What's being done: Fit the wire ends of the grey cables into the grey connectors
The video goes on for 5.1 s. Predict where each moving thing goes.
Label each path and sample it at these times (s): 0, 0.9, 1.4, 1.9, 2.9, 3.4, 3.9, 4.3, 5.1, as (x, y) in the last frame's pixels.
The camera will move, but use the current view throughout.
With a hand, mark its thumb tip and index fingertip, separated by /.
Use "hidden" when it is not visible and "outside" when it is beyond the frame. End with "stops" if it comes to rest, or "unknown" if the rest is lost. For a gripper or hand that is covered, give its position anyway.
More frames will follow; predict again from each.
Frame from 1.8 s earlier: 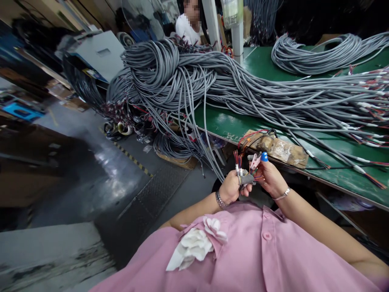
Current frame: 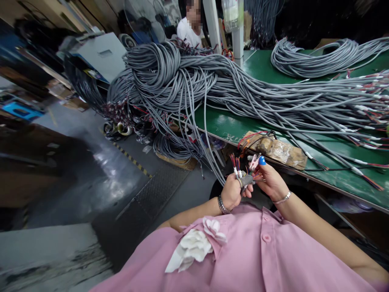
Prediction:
bunch of grey cables with coloured wire ends: (238, 176) (236, 175) (237, 176) (233, 177) (234, 178) (244, 189) (236, 182) (240, 189) (227, 179)
left hand: (251, 176)/(249, 183) (248, 175)/(247, 181) (250, 176)/(248, 183) (246, 176)/(245, 183) (247, 179)/(245, 186) (255, 195)/(251, 200) (248, 183)/(248, 190) (252, 193)/(251, 198) (238, 178)/(241, 184)

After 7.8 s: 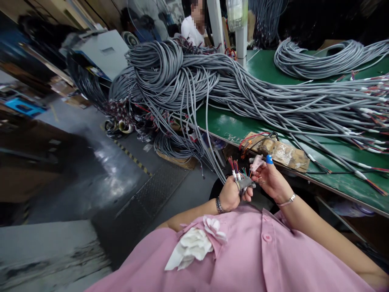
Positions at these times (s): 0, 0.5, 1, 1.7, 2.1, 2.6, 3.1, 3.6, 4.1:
bunch of grey cables with coloured wire ends: (237, 177) (235, 176) (236, 175) (234, 178) (236, 176) (235, 178) (236, 187) (238, 186) (234, 175)
left hand: (250, 179)/(252, 187) (248, 175)/(251, 183) (249, 175)/(251, 182) (247, 175)/(249, 183) (249, 174)/(251, 182) (247, 177)/(249, 185) (248, 186)/(249, 198) (250, 187)/(248, 197) (246, 172)/(248, 181)

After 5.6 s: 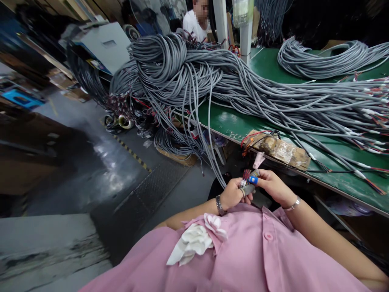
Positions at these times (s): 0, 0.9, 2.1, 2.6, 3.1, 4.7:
bunch of grey cables with coloured wire ends: (243, 183) (233, 178) (238, 175) (236, 173) (239, 176) (243, 187)
left hand: (255, 188)/(252, 193) (245, 176)/(247, 183) (252, 176)/(252, 184) (249, 171)/(249, 177) (251, 174)/(250, 178) (254, 193)/(254, 196)
right hand: (252, 179)/(253, 181) (251, 176)/(254, 179) (272, 155)/(259, 162) (268, 157)/(258, 162) (266, 153)/(257, 157) unknown

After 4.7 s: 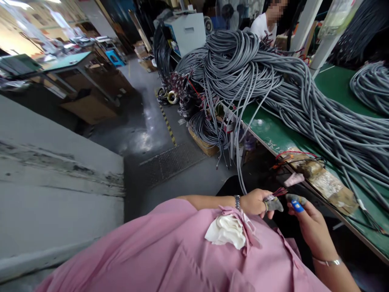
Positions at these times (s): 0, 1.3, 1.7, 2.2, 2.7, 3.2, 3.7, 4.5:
bunch of grey cables with coloured wire ends: (269, 199) (265, 189) (269, 196) (264, 188) (266, 191) (263, 189) (261, 187) (265, 187)
left hand: (281, 210)/(278, 212) (280, 195)/(276, 200) (286, 210)/(275, 209) (279, 193)/(274, 199) (282, 198)/(275, 207) (280, 194)/(272, 201) (276, 191)/(270, 196) (282, 196)/(273, 199)

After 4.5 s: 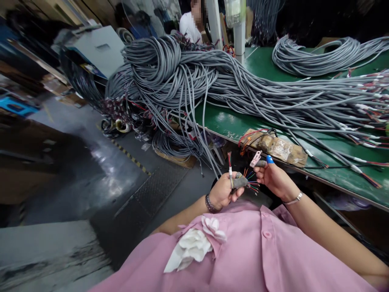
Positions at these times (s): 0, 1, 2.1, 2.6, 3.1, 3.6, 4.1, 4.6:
bunch of grey cables with coloured wire ends: (232, 178) (239, 172) (238, 173) (238, 174) (237, 174) (239, 174) (234, 176) (235, 173)
left hand: (247, 179)/(243, 185) (253, 175)/(249, 180) (253, 174)/(249, 179) (252, 175)/(249, 181) (251, 173)/(247, 179) (253, 173)/(249, 180) (248, 173)/(246, 178) (248, 171)/(247, 175)
right hand: (265, 159)/(258, 166) (267, 152)/(255, 161) (265, 153)/(256, 161) (268, 151)/(255, 159) (263, 156)/(256, 161) stops

